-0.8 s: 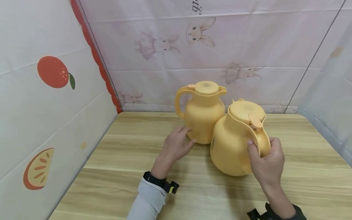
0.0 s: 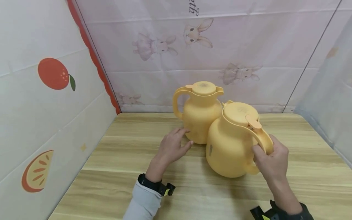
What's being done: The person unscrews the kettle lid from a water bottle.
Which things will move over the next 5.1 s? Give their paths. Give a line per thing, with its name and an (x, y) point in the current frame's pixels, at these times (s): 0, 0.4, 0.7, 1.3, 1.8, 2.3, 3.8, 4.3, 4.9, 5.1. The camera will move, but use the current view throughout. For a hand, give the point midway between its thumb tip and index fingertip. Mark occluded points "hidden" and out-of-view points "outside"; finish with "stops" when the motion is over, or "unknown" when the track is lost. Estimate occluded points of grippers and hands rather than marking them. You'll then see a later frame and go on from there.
yellow thermos jug: (233, 142) (229, 144) (225, 145) (217, 148) (210, 149) stops
yellow screw lid with white underside: (241, 114) (236, 115) (232, 116) (221, 119) (214, 120) stops
left hand: (189, 137) (189, 136) (187, 136) (187, 136) (189, 130) (195, 124) (219, 125) stops
right hand: (255, 146) (253, 146) (251, 148) (243, 151) (237, 150) stops

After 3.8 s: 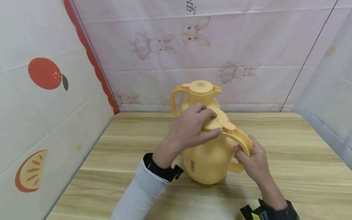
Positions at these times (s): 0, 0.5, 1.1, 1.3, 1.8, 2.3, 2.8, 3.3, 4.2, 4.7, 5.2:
left hand: (215, 125) (217, 125) (217, 125) (217, 125) (218, 126) (219, 125) (220, 122) (222, 120) (206, 104) (202, 104) (193, 117)

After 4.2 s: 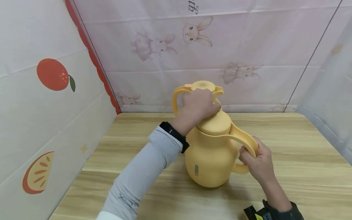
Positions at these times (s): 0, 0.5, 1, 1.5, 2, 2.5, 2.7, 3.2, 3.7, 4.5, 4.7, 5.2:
left hand: (209, 107) (205, 107) (196, 120) (204, 137) (213, 142) (229, 136) (231, 133) (232, 120) (219, 107) (201, 106) (197, 108) (191, 115)

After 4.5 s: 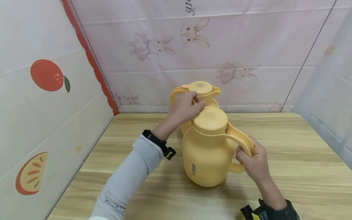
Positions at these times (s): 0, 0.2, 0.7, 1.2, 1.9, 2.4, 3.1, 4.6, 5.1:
yellow screw lid with white underside: (210, 120) (210, 120) (209, 120) (209, 120) (209, 120) (210, 119) (210, 119) (204, 112) (185, 115)
left hand: (197, 104) (194, 105) (188, 112) (187, 118) (204, 120) (216, 121) (218, 121) (210, 113) (192, 115)

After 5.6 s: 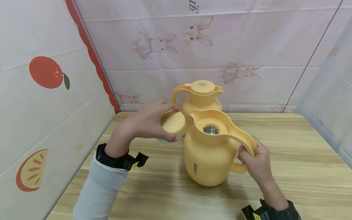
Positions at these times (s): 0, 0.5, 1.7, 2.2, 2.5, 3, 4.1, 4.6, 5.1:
yellow screw lid with white underside: (172, 124) (171, 132) (172, 149) (171, 152) (168, 153) (167, 152) (170, 166) stops
left hand: (178, 125) (174, 133) (173, 151) (170, 150) (167, 150) (165, 151) (165, 166) stops

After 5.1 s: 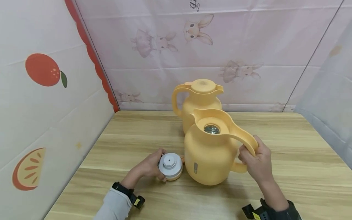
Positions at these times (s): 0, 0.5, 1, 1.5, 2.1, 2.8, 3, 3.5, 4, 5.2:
yellow thermos jug: (210, 149) (221, 151) (232, 150) (243, 147) (256, 142) (270, 135) (273, 132) (281, 129) (285, 126) (289, 120)
yellow screw lid with white underside: (171, 166) (175, 166) (186, 165) (198, 162) (212, 158) (226, 150) (229, 149) (234, 145) (238, 142) (243, 136)
left hand: (165, 167) (169, 167) (180, 166) (192, 165) (205, 160) (219, 153) (222, 152) (228, 149) (232, 145) (234, 140)
right hand: (241, 149) (257, 150) (271, 150) (284, 148) (298, 145) (312, 139) (316, 137) (324, 135) (327, 130) (326, 123)

